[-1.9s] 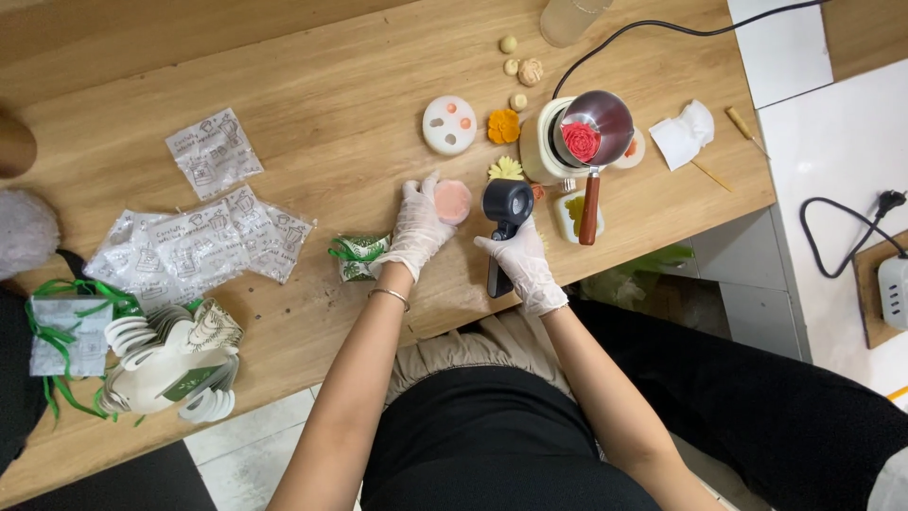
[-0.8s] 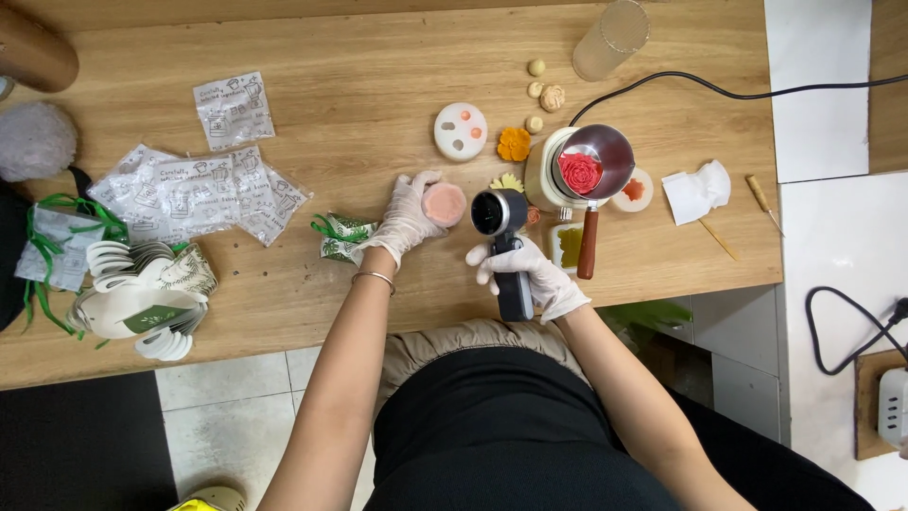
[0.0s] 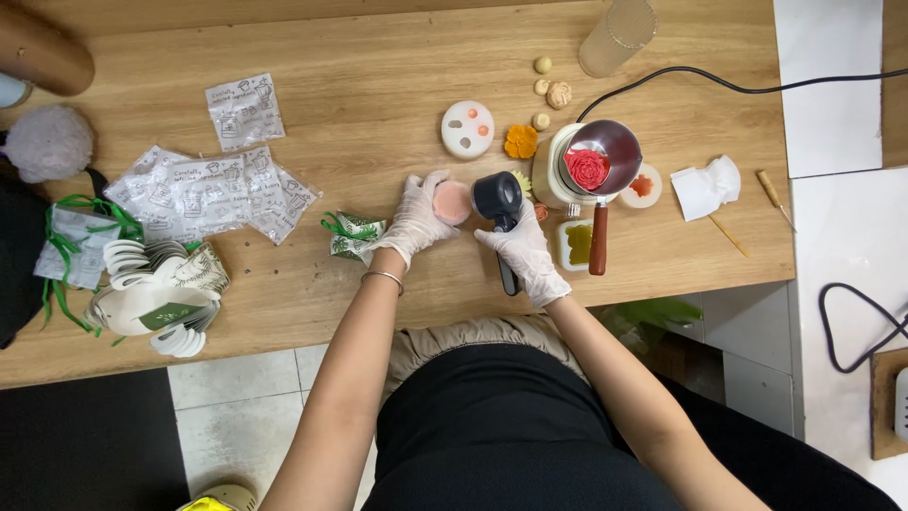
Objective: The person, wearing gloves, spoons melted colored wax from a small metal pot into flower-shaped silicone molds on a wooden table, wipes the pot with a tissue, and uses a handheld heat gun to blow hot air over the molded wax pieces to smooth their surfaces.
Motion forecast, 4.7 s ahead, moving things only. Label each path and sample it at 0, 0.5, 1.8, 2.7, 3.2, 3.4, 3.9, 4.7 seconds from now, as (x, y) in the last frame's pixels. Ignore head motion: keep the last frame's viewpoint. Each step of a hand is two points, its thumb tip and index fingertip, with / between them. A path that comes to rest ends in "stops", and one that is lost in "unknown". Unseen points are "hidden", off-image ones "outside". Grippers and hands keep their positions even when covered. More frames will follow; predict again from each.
dark handheld blower (heat gun): (499, 206) (496, 202) (493, 200) (494, 192) (471, 182) (466, 185) stops
left hand: (462, 235)/(445, 172) (464, 236)/(449, 171) (459, 233)/(450, 175) (457, 232)/(449, 175) (457, 233)/(445, 181) (462, 211)/(455, 186) (461, 219)/(451, 185) (461, 228)/(447, 181)
right hand: (479, 234)/(507, 198) (476, 233)/(503, 189) (475, 225)/(493, 193) (481, 220)/(504, 176) (477, 206)/(480, 159) (472, 205)/(473, 159) (467, 205)/(475, 159) (468, 212)/(477, 167)

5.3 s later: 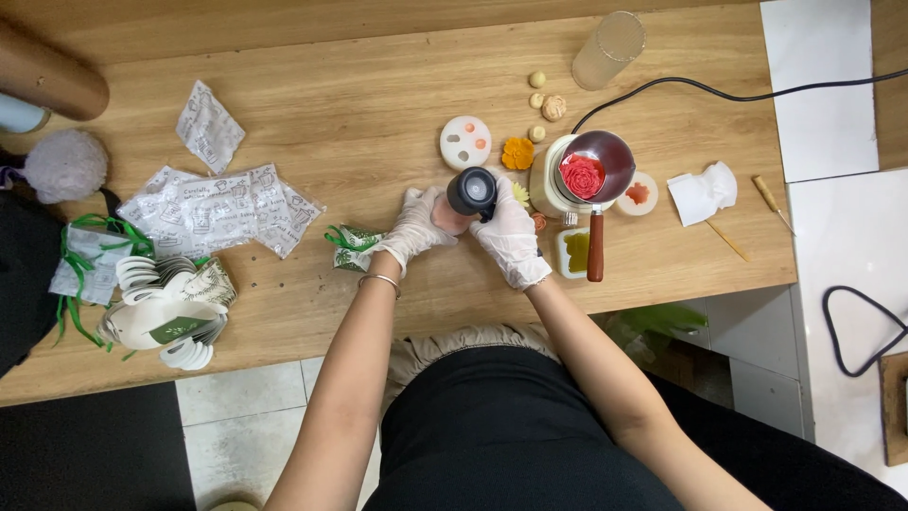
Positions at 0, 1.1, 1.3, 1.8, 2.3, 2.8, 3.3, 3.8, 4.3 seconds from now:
dark handheld blower (heat gun): (474, 194) (452, 207) (479, 191) (467, 206) (473, 208) (474, 218) (482, 213) (471, 236) (481, 218)
right hand: (474, 217)/(485, 174) (463, 232)/(469, 178) (479, 215)/(493, 166) (471, 225)/(476, 184) (477, 225)/(485, 182) (476, 239)/(486, 192) (484, 234)/(495, 184) (483, 253)/(486, 201) (487, 238)/(495, 183)

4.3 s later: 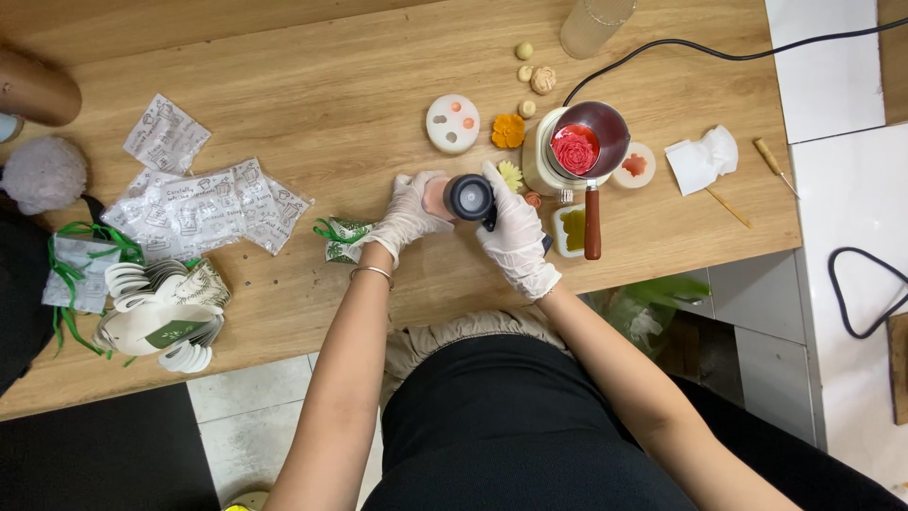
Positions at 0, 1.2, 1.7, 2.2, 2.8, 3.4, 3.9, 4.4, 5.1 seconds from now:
dark handheld blower (heat gun): (472, 200) (474, 197) (463, 203) (468, 198) (446, 175) (454, 203) (493, 183) stops
left hand: (450, 231)/(437, 175) (450, 232)/(438, 173) (451, 230)/(436, 175) (450, 231)/(437, 175) (448, 221)/(435, 191) (459, 202)/(435, 173) (443, 186)/(432, 168) (440, 187)/(432, 170) (460, 213)/(434, 169)
right hand: (480, 221)/(484, 163) (481, 221)/(490, 165) (473, 225)/(478, 168) (475, 220)/(483, 162) (457, 200)/(465, 136) (462, 224)/(467, 165) (491, 208)/(514, 155) stops

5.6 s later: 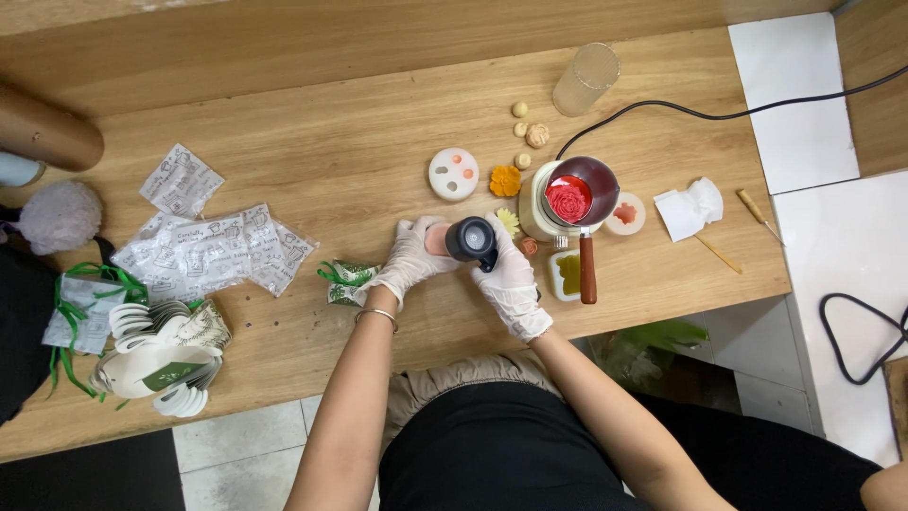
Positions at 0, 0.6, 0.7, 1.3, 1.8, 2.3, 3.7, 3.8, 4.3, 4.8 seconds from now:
dark handheld blower (heat gun): (474, 241) (474, 240) (463, 247) (460, 247) (463, 247) (478, 240) (465, 250) (458, 255) (481, 223) (447, 215)
left hand: (463, 269)/(444, 221) (457, 276)/(441, 220) (457, 274)/(441, 220) (460, 270)/(442, 220) (459, 271)/(443, 222) (460, 272)/(443, 220) (457, 269)/(443, 222) (455, 267)/(442, 222) (457, 275)/(435, 217) (454, 272)/(424, 225)
right hand: (477, 263)/(494, 213) (477, 262)/(495, 211) (468, 268)/(482, 216) (468, 268)/(480, 215) (469, 270)/(481, 216) (479, 264)/(499, 212) (471, 270)/(485, 220) (468, 274)/(478, 223) (481, 243)/(502, 194) (460, 236)/(458, 194)

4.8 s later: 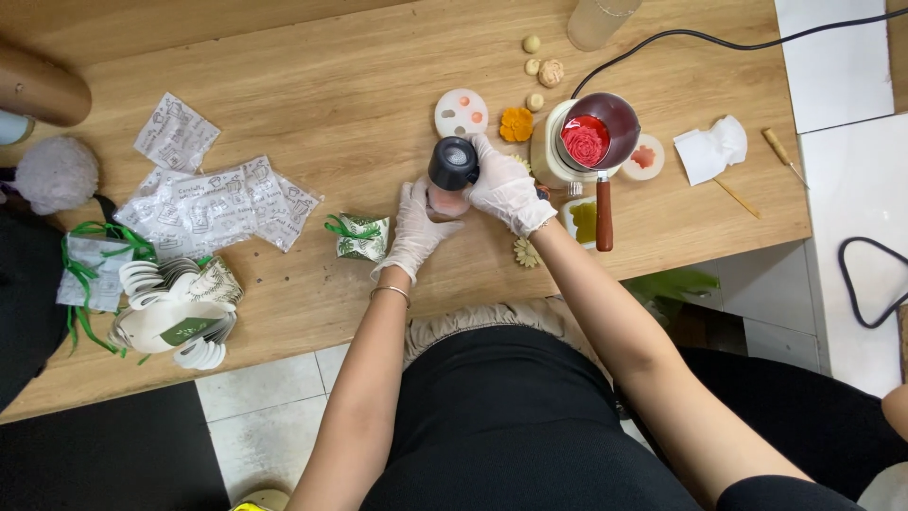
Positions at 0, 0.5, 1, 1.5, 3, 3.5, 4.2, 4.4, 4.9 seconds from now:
dark handheld blower (heat gun): (454, 163) (442, 163) (442, 154) (489, 185) (501, 221) (469, 237) (469, 293) (468, 292) (474, 270)
round white multi-cavity silicone mold: (461, 115) (461, 115) (461, 115) (461, 115) (445, 257) stops
left hand: (462, 225)/(430, 176) (459, 224)/(432, 188) (460, 220)/(429, 176) (444, 226)/(411, 184) (462, 286)/(432, 220) (472, 282)/(435, 221) (449, 267)/(435, 227) (452, 267)/(436, 225) (472, 279)/(439, 222)
right hand: (468, 186)/(465, 141) (454, 184)/(446, 137) (454, 169)/(456, 135) (488, 210)/(508, 169) (491, 246)/(506, 202) (466, 267)/(470, 204) (496, 304)/(485, 272) (489, 302)/(480, 271) (502, 287)/(484, 270)

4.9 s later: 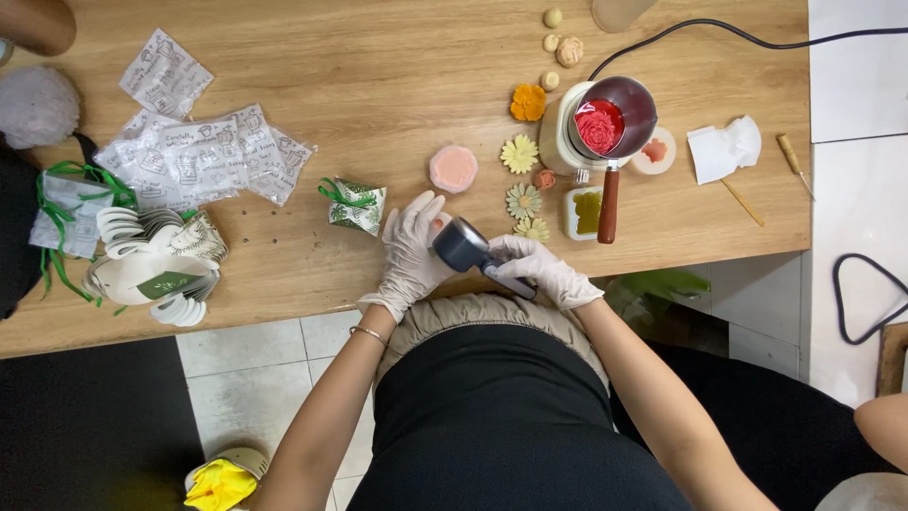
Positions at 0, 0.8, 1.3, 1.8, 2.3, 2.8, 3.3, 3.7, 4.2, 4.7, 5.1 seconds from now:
dark handheld blower (heat gun): (468, 250) (476, 220) (472, 227) (466, 227) (475, 232) (479, 240) (478, 233) (486, 232) (480, 230) (482, 232) (495, 229)
left hand: (466, 259)/(437, 196) (445, 244)/(433, 194) (458, 267)/(433, 197) (456, 265)/(433, 196) (451, 260)/(433, 194) (453, 261)/(433, 194) (451, 263)/(433, 196) (450, 259)/(435, 196) (452, 251)/(431, 196) (452, 252)/(432, 195) (452, 259)/(434, 196)
right hand: (496, 269)/(479, 250) (473, 256)/(499, 190) (456, 250)/(475, 216) (457, 249)/(464, 216) (459, 251)/(477, 220) (458, 257)/(479, 227) (460, 252)/(477, 221) (469, 255)/(483, 224) (466, 252)/(476, 220) (466, 250)/(476, 221) (473, 244)/(491, 220)

